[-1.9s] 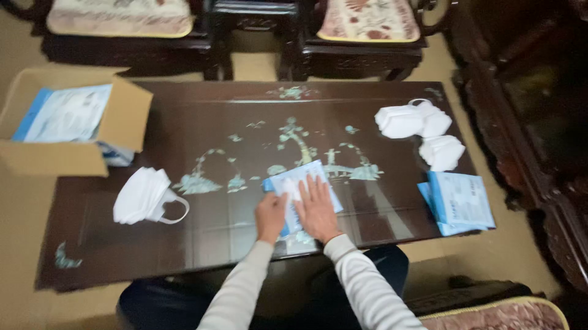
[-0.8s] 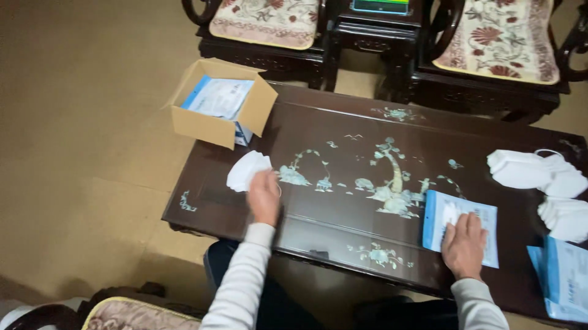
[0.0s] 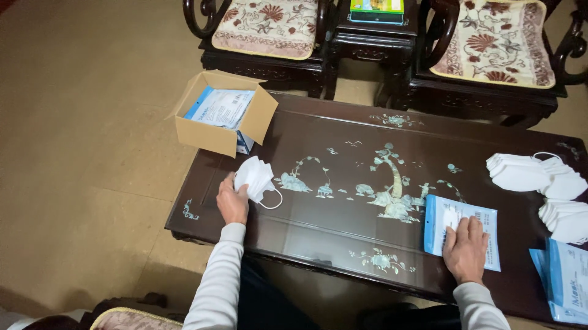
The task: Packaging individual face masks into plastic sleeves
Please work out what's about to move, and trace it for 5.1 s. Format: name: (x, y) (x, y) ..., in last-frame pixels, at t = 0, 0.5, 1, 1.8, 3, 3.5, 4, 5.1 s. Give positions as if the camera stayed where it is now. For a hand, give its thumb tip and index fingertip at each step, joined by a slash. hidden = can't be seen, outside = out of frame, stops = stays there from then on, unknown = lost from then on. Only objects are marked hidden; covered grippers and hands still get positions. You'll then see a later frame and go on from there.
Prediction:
blue and white plastic sleeve: (462, 233) (464, 231) (464, 231) (464, 231) (461, 229) (406, 217) (383, 218) (382, 218)
white folded face mask: (253, 176) (359, 205) (363, 201) (361, 220) (356, 212) (372, 224) (356, 216) hidden
left hand: (244, 187)/(232, 173) (348, 206)/(347, 205) (358, 208)/(358, 211) (356, 216)/(358, 214) (357, 207)/(353, 206) (374, 219)/(371, 220) (353, 203)/(356, 211) (372, 219)/(368, 219)
right hand: (450, 229)/(460, 225) (403, 204)/(394, 206) (368, 213)/(366, 214) (382, 207)/(369, 209) (432, 227)/(439, 227) (395, 224)/(396, 226) (385, 215)/(397, 202) (378, 221)/(386, 202)

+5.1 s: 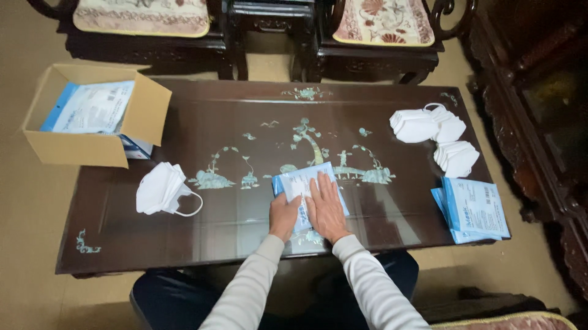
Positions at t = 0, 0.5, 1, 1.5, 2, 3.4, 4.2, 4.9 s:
blue and white plastic sleeve: (310, 195) (310, 196) (324, 193) (367, 190) stops
white folded face mask: (160, 188) (160, 188) (160, 188) (163, 185) (163, 186) (285, 185) (286, 201) (280, 192)
left hand: (302, 198)/(298, 199) (298, 199)/(295, 204) (279, 197)/(274, 191) (156, 191)/(136, 186) (161, 198)/(142, 196) (271, 181)/(276, 186) (281, 199)/(282, 196) (279, 190)/(277, 190)
right hand: (306, 199)/(311, 179) (304, 199)/(308, 180) (316, 195)/(322, 177) (360, 188)/(367, 175) (359, 187)/(367, 173) (290, 185)/(292, 189) (296, 193)/(291, 193) (310, 182)/(314, 178)

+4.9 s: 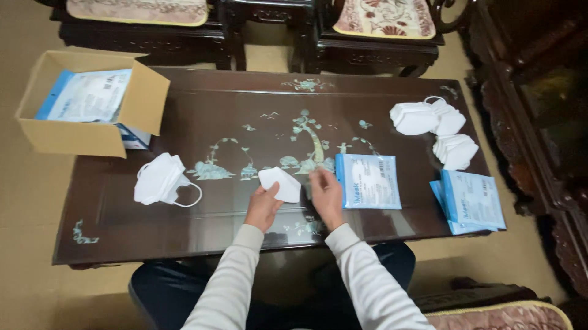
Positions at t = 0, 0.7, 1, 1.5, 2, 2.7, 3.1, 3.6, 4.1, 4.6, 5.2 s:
blue and white plastic sleeve: (367, 182) (368, 181) (349, 179) (311, 187) (301, 183) (301, 183) (302, 183) (342, 180) (370, 180) stops
white folded face mask: (280, 184) (283, 186) (292, 189) (289, 188) hidden hidden hidden hidden hidden hidden hidden
white folded face mask: (159, 178) (159, 178) (159, 178) (159, 178) (159, 178) (159, 178) (159, 178) (159, 178) (159, 178) (163, 176) (276, 179)
left hand: (279, 182)/(276, 182) (281, 182)/(279, 180) (288, 185)/(287, 184) (287, 190)/(286, 190) (303, 180)/(294, 178) (303, 180)/(297, 179) (293, 184)/(286, 183) (269, 186)/(268, 180) (163, 181)/(158, 176) (162, 190)/(135, 176) (270, 186)/(264, 182)
right hand: (310, 174)/(314, 170) (344, 185)/(352, 183) (340, 185)/(342, 185) (292, 197)/(296, 195) (307, 187)/(313, 166) (303, 189)/(307, 168) (300, 189)/(305, 169) (340, 184)/(344, 167) (368, 182)/(373, 167) stops

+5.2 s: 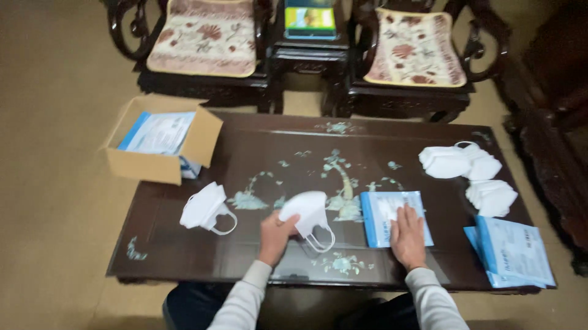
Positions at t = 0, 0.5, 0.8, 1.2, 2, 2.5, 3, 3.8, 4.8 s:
blue and white plastic sleeve: (396, 219) (394, 217) (394, 217) (394, 217) (394, 217) (394, 217) (395, 217) (333, 221) (330, 220)
white folded face mask: (304, 211) (314, 209) (313, 206) (315, 203) (314, 225) (308, 217) (311, 220) (308, 219) hidden
left hand: (298, 217)/(293, 213) (304, 214)/(303, 210) (302, 210)/(305, 212) (307, 211)/(310, 215) (307, 220)/(309, 217) (307, 212)/(303, 211) (310, 214)/(307, 213) (306, 216)/(303, 216) (319, 216)/(317, 218)
right hand: (393, 222)/(399, 208) (371, 208)/(376, 201) (317, 214)/(317, 215) (319, 216)/(317, 219) (321, 219)/(321, 215) (342, 208)/(347, 204) (371, 224)/(379, 219) (322, 227)/(325, 222) (328, 222)/(334, 202)

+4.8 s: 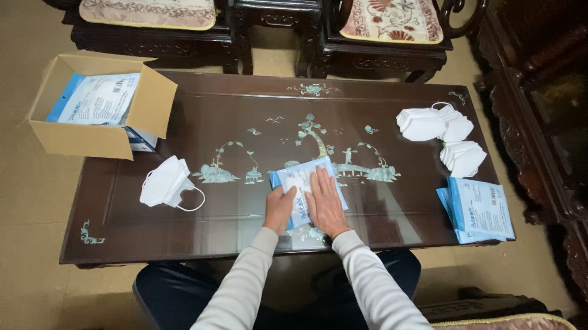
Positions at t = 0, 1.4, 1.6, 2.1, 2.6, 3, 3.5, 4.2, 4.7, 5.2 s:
blue and white plastic sleeve: (308, 192) (308, 193) (317, 189) (373, 187) stops
white folded face mask: (165, 181) (165, 181) (165, 181) (165, 181) (157, 182) (201, 174) (286, 183) (282, 178) (284, 194) (283, 191)
left hand: (296, 188)/(294, 190) (276, 184)/(272, 179) (272, 189)/(269, 181) (175, 189)/(169, 180) (155, 195)/(135, 188) (188, 183)/(186, 179) (286, 189)/(282, 191) (280, 193)/(281, 192) (254, 176)/(278, 178) (281, 188)/(278, 185)
right hand: (306, 194)/(312, 172) (298, 197)/(303, 175) (310, 195)/(313, 176) (365, 188)/(373, 173) (365, 188)/(373, 173) (363, 188)/(379, 172) (292, 185)/(292, 189) (291, 193)/(289, 193) (294, 189)/(297, 184) (352, 180)/(362, 174)

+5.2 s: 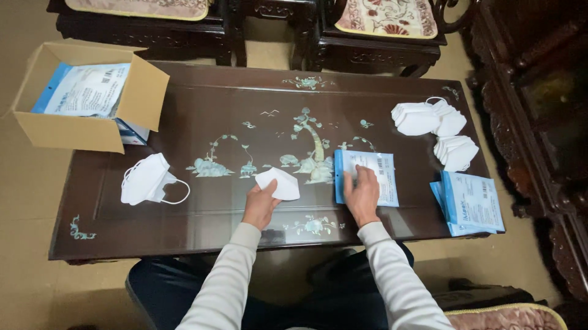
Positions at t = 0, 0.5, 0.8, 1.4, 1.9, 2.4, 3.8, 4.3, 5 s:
blue and white plastic sleeve: (366, 178) (354, 177) (322, 183) (303, 188) (303, 187) (302, 187) (356, 178) stops
white folded face mask: (277, 183) (286, 187) (290, 189) hidden hidden hidden hidden hidden hidden
white folded face mask: (145, 179) (145, 179) (145, 179) (145, 179) (145, 179) (145, 179) (145, 179) (150, 175) (261, 181)
left hand: (275, 180)/(272, 178) (282, 181)/(280, 181) (287, 185)/(284, 185) (287, 178)/(285, 177) (299, 185)/(292, 184) (295, 185)/(291, 184) (267, 181)/(269, 180) (152, 190)/(128, 181) (252, 187)/(246, 185)
right hand: (346, 173)/(356, 166) (342, 181)/(344, 179) (308, 191)/(310, 192) (303, 185)/(310, 164) (302, 187)/(307, 166) (300, 188)/(304, 167) (351, 178)/(357, 162) stops

